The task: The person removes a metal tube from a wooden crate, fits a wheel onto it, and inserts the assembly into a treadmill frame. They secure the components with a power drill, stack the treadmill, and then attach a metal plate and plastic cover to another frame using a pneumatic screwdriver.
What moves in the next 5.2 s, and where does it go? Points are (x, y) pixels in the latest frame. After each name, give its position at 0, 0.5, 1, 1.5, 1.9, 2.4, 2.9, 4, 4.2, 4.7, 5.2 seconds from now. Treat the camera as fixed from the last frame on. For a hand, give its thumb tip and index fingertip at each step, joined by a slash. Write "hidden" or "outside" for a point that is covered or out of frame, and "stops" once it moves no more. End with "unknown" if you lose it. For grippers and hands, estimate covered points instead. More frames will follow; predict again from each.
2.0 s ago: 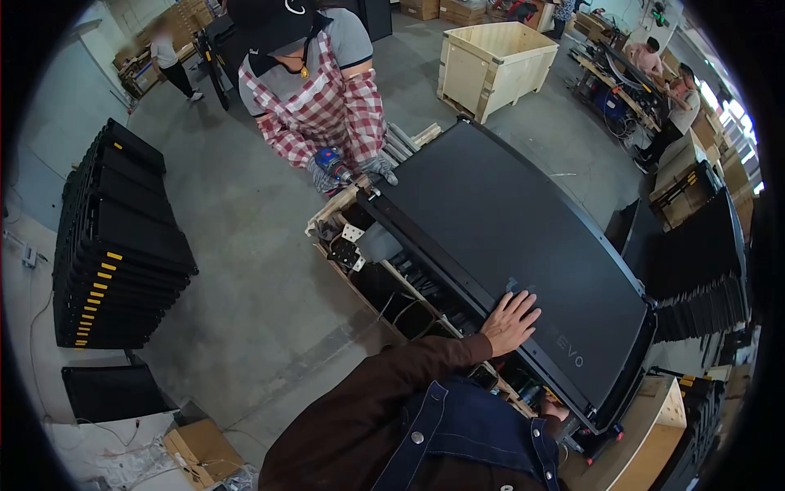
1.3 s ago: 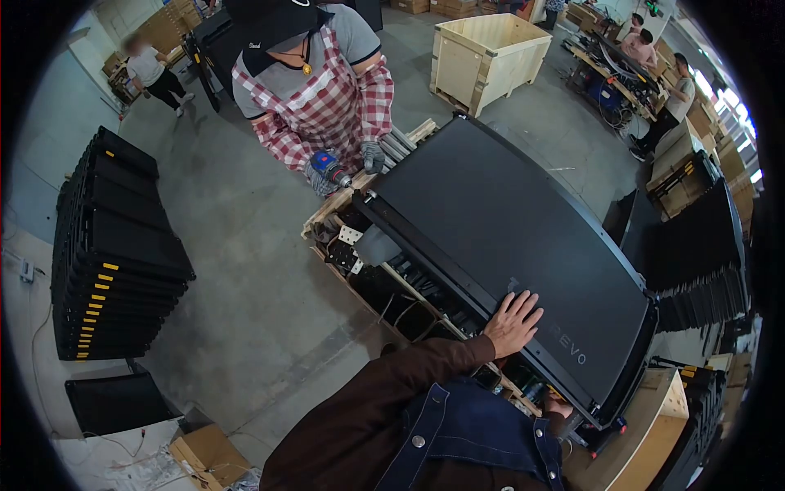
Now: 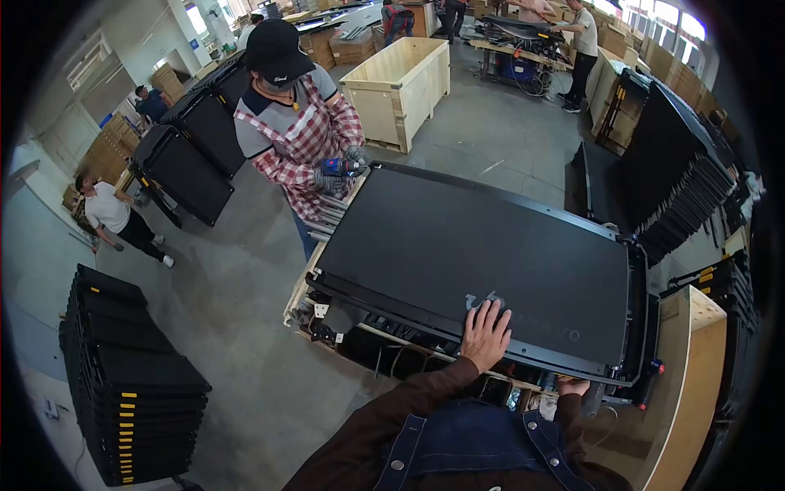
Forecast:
assembled black treadmill: (478, 264) (479, 263) (482, 265) (530, 276) (559, 269) (585, 267) (545, 255) (169, 293) (137, 261) (142, 244) (107, 248)
left hand: (508, 332)/(508, 310) (509, 333)/(509, 311) (509, 331)/(509, 310) (513, 317)/(532, 302) (558, 333)/(576, 318) (533, 196)/(515, 198) (589, 167)/(556, 175) (75, 283)/(92, 277) (113, 252)/(125, 261) (139, 263)/(148, 261) (110, 262)/(113, 261)
right hand: (587, 367)/(582, 358) (587, 367)/(582, 357) (587, 369)/(582, 359) (585, 375)/(578, 360) (585, 375)/(576, 359) (562, 352)/(550, 343) unknown

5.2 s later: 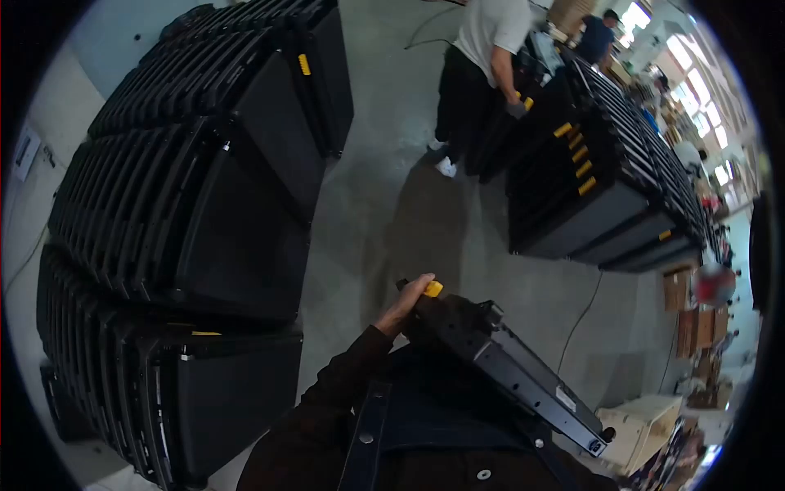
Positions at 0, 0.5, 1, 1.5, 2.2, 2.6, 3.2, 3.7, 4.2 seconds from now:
assembled black treadmill: (491, 356) (382, 157) (339, 106) (281, 79) (294, 122) hidden hidden hidden hidden
left hand: (428, 275)/(435, 289) (296, 200)/(298, 197) (291, 163)/(294, 167) (275, 161)/(281, 166) (418, 297)/(418, 302) (437, 393)/(435, 387) outside outside outside

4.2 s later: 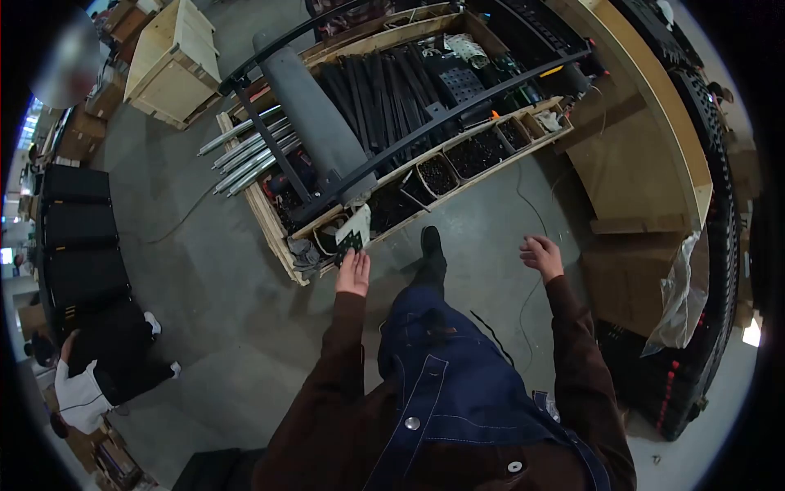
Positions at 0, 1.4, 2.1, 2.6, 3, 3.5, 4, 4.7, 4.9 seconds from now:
white perforated sheet with black pads: (353, 233) (539, 67) (541, 61) (487, 144) (452, 154) (411, 178) (375, 244) (334, 237) (342, 237)
left hand: (351, 250)/(354, 248) (544, 90)/(530, 83) (540, 87)/(528, 84) (492, 162)/(481, 165) (461, 178)/(451, 176) (428, 195)/(414, 192) (390, 255)/(384, 252) (344, 249)/(339, 248) (343, 244)/(341, 246)
right hand: (530, 242)/(526, 242) (562, 50)/(561, 52) (561, 82)/(556, 72) (482, 95)/(483, 95) (433, 107)/(437, 108) (421, 170)/(415, 162) (334, 169)/(341, 167) (330, 175)/(333, 170) (343, 175)/(340, 168)

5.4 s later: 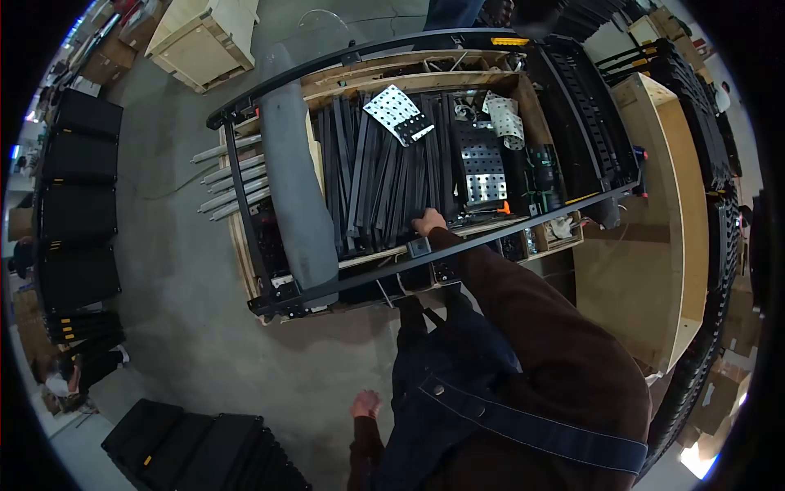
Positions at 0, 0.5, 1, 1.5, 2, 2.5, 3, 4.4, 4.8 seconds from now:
long black strip: hidden (445, 168) (456, 193) (527, 286) (538, 310) (602, 199) (526, 121) (515, 128) (533, 169)
black UREVO deck board with running belt: hidden hidden hidden (574, 3) (574, 3) (574, 3) (424, 102) (447, 104) (472, 106)
left hand: (360, 387)/(365, 387) (392, 398)/(395, 398) (390, 374)/(393, 373) (496, 246)/(495, 249) (540, 323)/(530, 301) (504, 197)/(491, 165) (502, 211)/(477, 179) (385, 73)/(394, 81) (405, 175)/(411, 172)
right hand: (414, 220)/(423, 217) (437, 208)/(447, 202) (460, 241)/(456, 237) (563, 322)/(550, 318) (596, 311)/(584, 313) (627, 270)/(615, 246) (542, 158)/(533, 142) (521, 151)/(511, 164) (540, 172)/(538, 174)

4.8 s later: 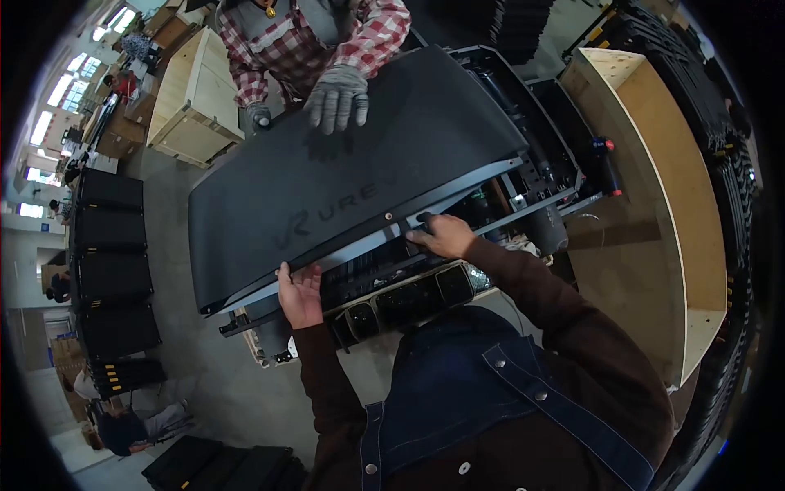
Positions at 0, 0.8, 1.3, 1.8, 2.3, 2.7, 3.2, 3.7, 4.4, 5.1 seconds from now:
black UREVO deck board with running belt: (350, 178) (358, 191) (356, 186) (356, 198) (358, 201) (357, 198) stops
left hand: (281, 264)/(292, 258) (309, 279)/(322, 281) (336, 264)/(326, 236) (228, 315)/(225, 310) (227, 318)/(226, 310) (227, 317)/(226, 310) (222, 317)/(218, 319) (291, 374)/(298, 374) (398, 375)/(395, 379) (317, 328)/(310, 328)
right hand: (414, 226)/(428, 222) (524, 187)/(529, 170) (532, 182)/(522, 158) (518, 174)/(524, 166) (524, 174)/(527, 166) (526, 178)/(526, 167) (542, 186)/(549, 177) (554, 266)/(553, 265) (555, 246)/(552, 245) (617, 311)/(611, 291)

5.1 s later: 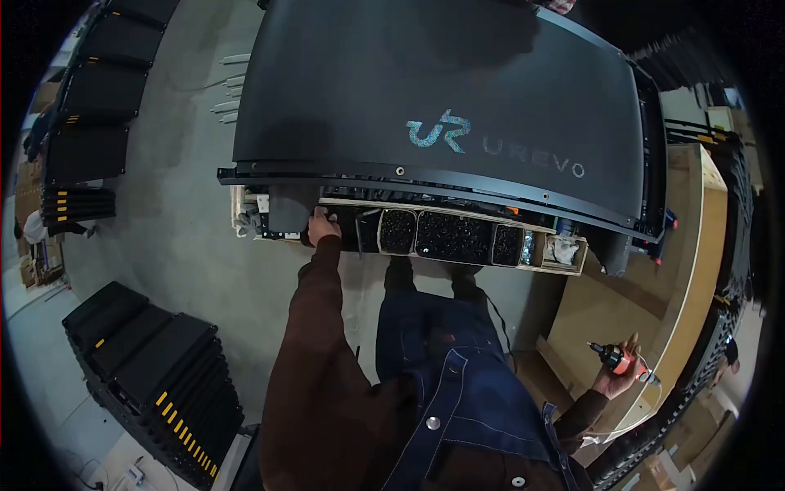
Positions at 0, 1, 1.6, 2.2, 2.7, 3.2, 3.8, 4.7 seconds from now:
black UREVO deck board with running belt: (442, 98) (442, 98) (442, 98) (442, 98) (458, 92) (453, 87) (435, 100) (435, 100)
orange pneumatic screwdriver: (621, 361) (651, 304) (645, 276) (655, 251) (628, 189) (621, 217) (595, 213) (595, 213)
small black screw: hidden (521, 279) (570, 274) (558, 206) hidden hidden hidden hidden
L-shaped metal socket wrench: (359, 231) (359, 231) (359, 231) (359, 231) (359, 231) (359, 231) (358, 219) (350, 294)
left hand: (332, 215)/(323, 212) (510, 283)/(519, 272) (563, 280)/(564, 269) (551, 204)/(562, 209) (500, 179)/(495, 192) (503, 176)/(500, 187) (358, 226)/(346, 220) (348, 262)/(354, 265)
right hand: (637, 360)/(638, 341) (654, 295)/(660, 270) (651, 263)/(649, 246) (639, 233)/(655, 213) (585, 205)/(595, 170) (577, 213)/(597, 183) (439, 243)/(438, 237) (394, 246)/(394, 243)

